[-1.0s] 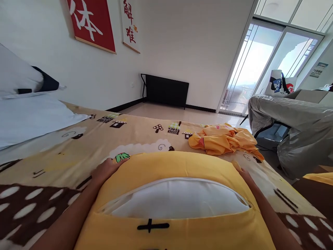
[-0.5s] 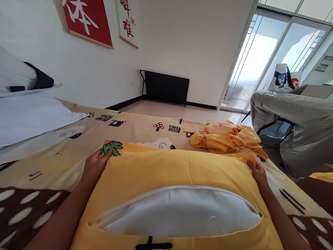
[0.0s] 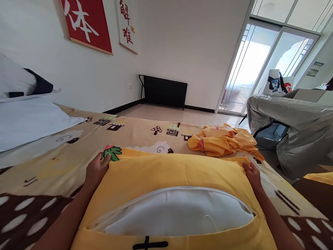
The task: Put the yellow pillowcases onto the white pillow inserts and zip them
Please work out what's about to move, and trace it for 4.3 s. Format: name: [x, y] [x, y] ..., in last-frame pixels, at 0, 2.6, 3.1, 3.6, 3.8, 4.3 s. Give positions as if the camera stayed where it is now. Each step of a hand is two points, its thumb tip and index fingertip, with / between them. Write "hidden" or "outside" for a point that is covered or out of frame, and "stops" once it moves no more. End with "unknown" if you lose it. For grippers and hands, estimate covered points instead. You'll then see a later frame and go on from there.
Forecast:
pillow in yellow zippered pillowcase: [174, 208] [169, 232] outside outside outside outside
right hand: [242, 163]/[242, 163] outside [258, 248]/[241, 214] [217, 209]/[214, 214] [216, 207]/[213, 211] [214, 209]/[214, 214]

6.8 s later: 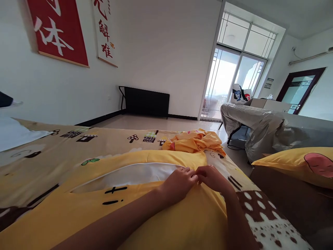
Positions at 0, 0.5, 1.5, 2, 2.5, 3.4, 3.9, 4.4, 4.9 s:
left hand: [188, 184]/[193, 183] [183, 183]/[184, 185] [93, 200]/[99, 208] [47, 216]/[71, 210] [95, 204]/[113, 200] [196, 175]/[197, 181] [196, 173]/[195, 174] [197, 170]/[198, 173] [198, 171]/[196, 170]
right hand: [199, 177]/[198, 182] [198, 179]/[200, 185] [198, 177]/[200, 182] [198, 178]/[200, 183] [198, 179]/[199, 182] [198, 173]/[201, 179] stops

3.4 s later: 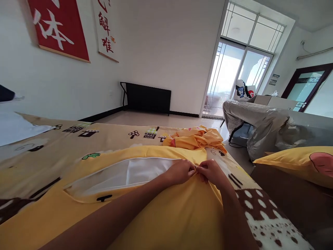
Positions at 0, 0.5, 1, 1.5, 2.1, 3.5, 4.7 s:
left hand: [195, 172]/[196, 178] [195, 170]/[194, 171] [196, 167]/[197, 171] [197, 168]/[195, 167] [193, 168]/[192, 165] [180, 167]/[182, 165] [191, 167]/[188, 168]
right hand: [197, 170]/[200, 177] [196, 167]/[200, 174] [196, 168]/[199, 174] [196, 168]/[200, 174] [198, 171]/[199, 174] [186, 172]/[184, 174] [193, 166]/[193, 169]

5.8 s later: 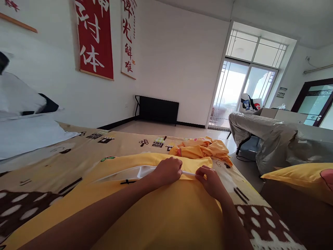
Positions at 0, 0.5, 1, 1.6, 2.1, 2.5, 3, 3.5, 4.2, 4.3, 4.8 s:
pillow in yellow zippered pillowcase: [150, 205] [150, 205] [143, 203] [124, 206] [132, 204] [128, 207] [125, 209] [128, 210] [129, 213] stops
left hand: [178, 170]/[178, 174] [165, 170]/[164, 174] [146, 171]/[142, 177] [127, 174]/[124, 180] [122, 179]/[120, 184] [107, 181]/[101, 187] [95, 185]/[87, 190] [85, 188]/[75, 194] [75, 187]/[67, 192] [75, 188]/[67, 192] [70, 195]/[67, 199]
right hand: [198, 176]/[197, 179] [198, 178]/[196, 181] [196, 179]/[194, 182] [154, 174]/[149, 176] [132, 181]/[127, 185] [134, 180]/[130, 185] [131, 181]/[128, 186] [89, 214]/[92, 200] [90, 214]/[93, 209] [90, 214]/[94, 209] [87, 219]/[90, 207]

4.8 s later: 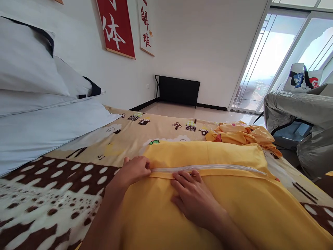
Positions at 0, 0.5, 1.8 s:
left hand: [146, 172]/[145, 175] [146, 171]/[144, 173] [141, 172]/[138, 170]
right hand: [173, 197]/[171, 187] [173, 199]/[171, 190] [189, 176]/[186, 182]

